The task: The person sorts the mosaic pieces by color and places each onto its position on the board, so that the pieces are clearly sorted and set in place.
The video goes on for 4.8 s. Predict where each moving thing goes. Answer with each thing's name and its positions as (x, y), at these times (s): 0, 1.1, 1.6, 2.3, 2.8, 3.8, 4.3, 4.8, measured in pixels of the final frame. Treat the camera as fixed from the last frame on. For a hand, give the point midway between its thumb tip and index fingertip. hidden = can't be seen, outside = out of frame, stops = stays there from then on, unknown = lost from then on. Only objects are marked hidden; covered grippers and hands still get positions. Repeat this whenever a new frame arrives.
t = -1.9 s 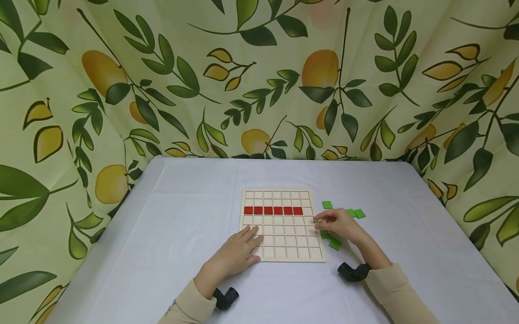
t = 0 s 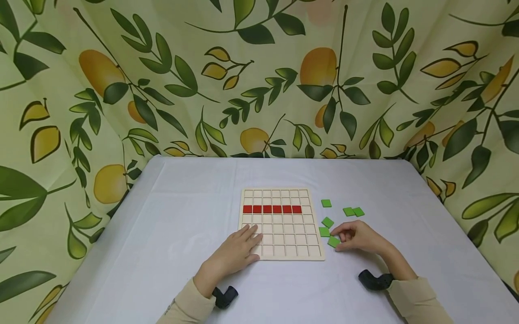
green square mosaic tile: (333, 241) (335, 239) (332, 237) (321, 232) (313, 229) (299, 221) (292, 219) (281, 217)
right hand: (338, 246) (340, 244) (338, 241) (327, 236) (319, 234) (304, 225) (296, 223) (285, 221)

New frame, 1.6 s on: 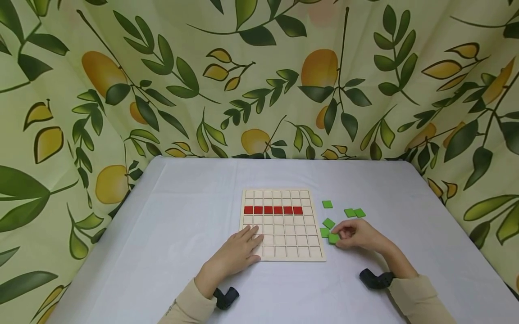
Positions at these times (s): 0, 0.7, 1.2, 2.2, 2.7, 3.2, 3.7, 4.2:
green square mosaic tile: (333, 238) (322, 233) (314, 230) (300, 222) (293, 219) (282, 218) (273, 216) (269, 214)
right hand: (339, 242) (328, 237) (320, 235) (305, 226) (297, 224) (286, 222) (277, 219) (271, 218)

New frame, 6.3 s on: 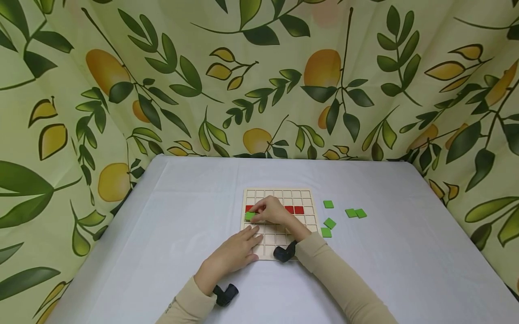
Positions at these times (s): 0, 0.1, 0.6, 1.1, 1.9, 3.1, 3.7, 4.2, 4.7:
right hand: (251, 219) (251, 220) (250, 220) (251, 220) (264, 220) (290, 222) (302, 222) (311, 225) (318, 228)

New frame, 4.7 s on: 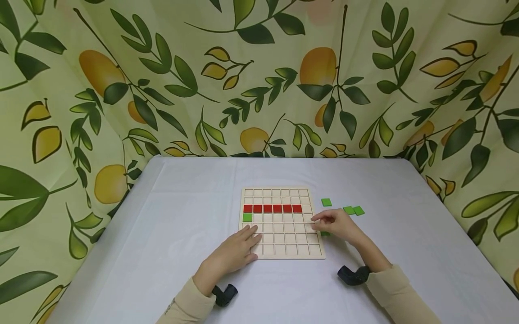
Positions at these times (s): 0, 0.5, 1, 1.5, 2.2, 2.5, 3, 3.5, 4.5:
green square mosaic tile: (324, 233) (324, 233) (324, 233) (324, 231) (325, 231) (325, 229) (323, 227) (319, 225) (312, 221)
right hand: (316, 227) (322, 232) (329, 233) (330, 235) (331, 234) (331, 233) (329, 232) (324, 229) (317, 225)

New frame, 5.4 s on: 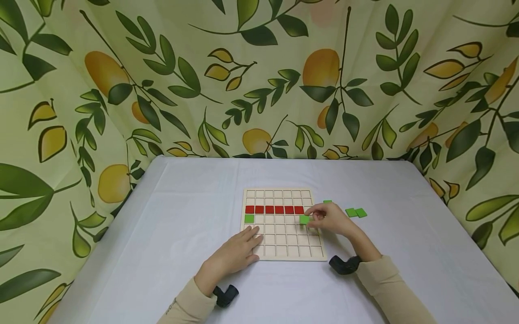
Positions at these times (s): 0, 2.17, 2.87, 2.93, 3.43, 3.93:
green square mosaic tile: (304, 220) (277, 218) (269, 217) (269, 217) (265, 218) (261, 219)
right hand: (310, 223) (281, 222) (273, 221) (273, 221) (268, 222) (264, 222)

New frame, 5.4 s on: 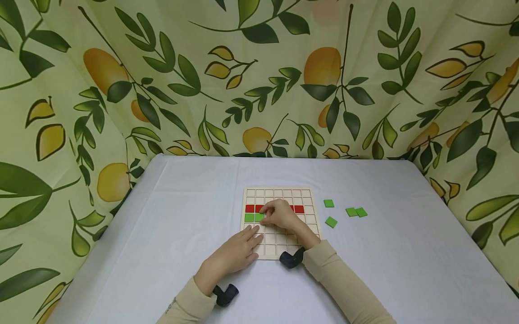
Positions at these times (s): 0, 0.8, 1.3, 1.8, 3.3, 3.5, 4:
right hand: (262, 221) (266, 222) (271, 223) (280, 226) (308, 226) (314, 226) (325, 224)

